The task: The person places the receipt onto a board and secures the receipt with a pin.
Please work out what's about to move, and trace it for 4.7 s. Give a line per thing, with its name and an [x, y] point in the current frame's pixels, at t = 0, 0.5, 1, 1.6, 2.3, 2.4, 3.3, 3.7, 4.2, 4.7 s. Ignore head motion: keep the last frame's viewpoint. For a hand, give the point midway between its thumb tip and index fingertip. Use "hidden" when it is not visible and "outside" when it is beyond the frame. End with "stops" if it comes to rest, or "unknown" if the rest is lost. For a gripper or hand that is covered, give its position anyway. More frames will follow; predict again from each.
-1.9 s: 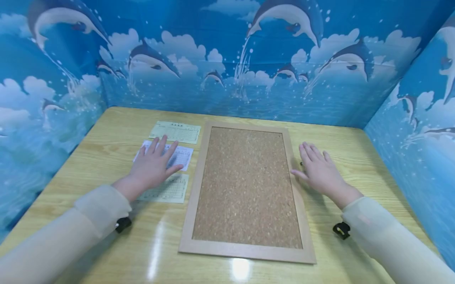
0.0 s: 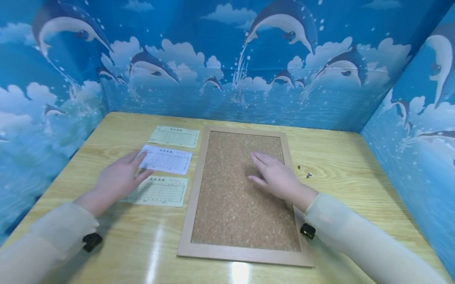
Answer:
pale yellow-green receipt: [156, 191] [156, 191] [156, 191] [156, 191] [156, 191] [156, 191] [156, 191] [154, 188] [147, 199] [146, 192]
left hand: [148, 161] [140, 163] [134, 168] [127, 185] [129, 185] [130, 185] [131, 185] [133, 186] [130, 182] [123, 182]
right hand: [249, 165] [238, 168] [224, 172] [201, 180] [189, 184] [188, 184] [184, 187] stops

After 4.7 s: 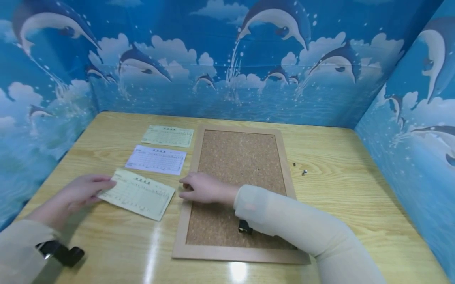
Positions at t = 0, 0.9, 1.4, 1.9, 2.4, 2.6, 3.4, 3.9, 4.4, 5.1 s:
pale yellow-green receipt: [138, 194] [141, 185] [146, 183] [154, 184] [163, 182] [166, 182] [175, 180] [185, 177] [194, 173] [203, 172]
right hand: [178, 188] [172, 193] [177, 189] [186, 188] [195, 185] [197, 185] [206, 183] [215, 179] [224, 177] [233, 176]

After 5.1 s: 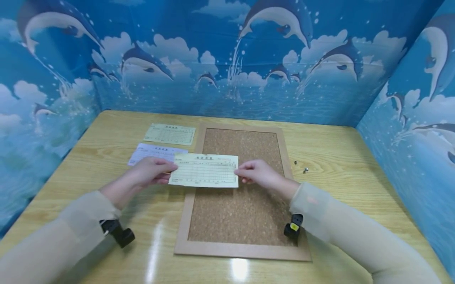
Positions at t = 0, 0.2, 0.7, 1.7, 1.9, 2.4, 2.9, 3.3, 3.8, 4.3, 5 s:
pale yellow-green receipt: [205, 170] [208, 170] [215, 168] [226, 166] [228, 165] [231, 164] [235, 161] [238, 160] [239, 157] [240, 156] [240, 150]
left hand: [176, 169] [178, 168] [186, 167] [198, 164] [200, 163] [202, 161] [207, 158] [210, 156] [211, 154] [212, 153] [213, 149]
right hand: [235, 174] [237, 174] [244, 173] [255, 169] [256, 169] [259, 167] [263, 165] [266, 164] [266, 161] [267, 159] [267, 154]

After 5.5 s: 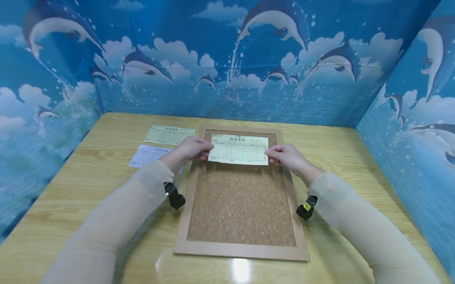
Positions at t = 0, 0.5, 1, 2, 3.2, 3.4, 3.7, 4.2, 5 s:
left hand: [213, 148] [215, 147] [217, 147] [219, 144] [219, 139] [220, 140] [222, 142] [223, 143] [226, 144]

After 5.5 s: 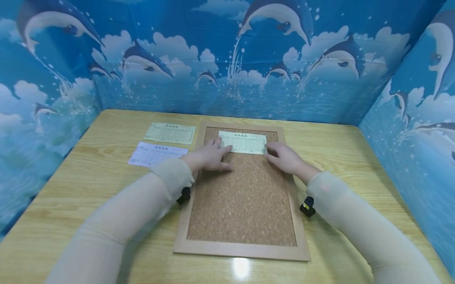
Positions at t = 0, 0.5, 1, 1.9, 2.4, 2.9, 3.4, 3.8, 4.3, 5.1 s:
right hand: [264, 149] [261, 156] [261, 156] [279, 150] [293, 148] [297, 153] [303, 160] [307, 168] [309, 168] [304, 168]

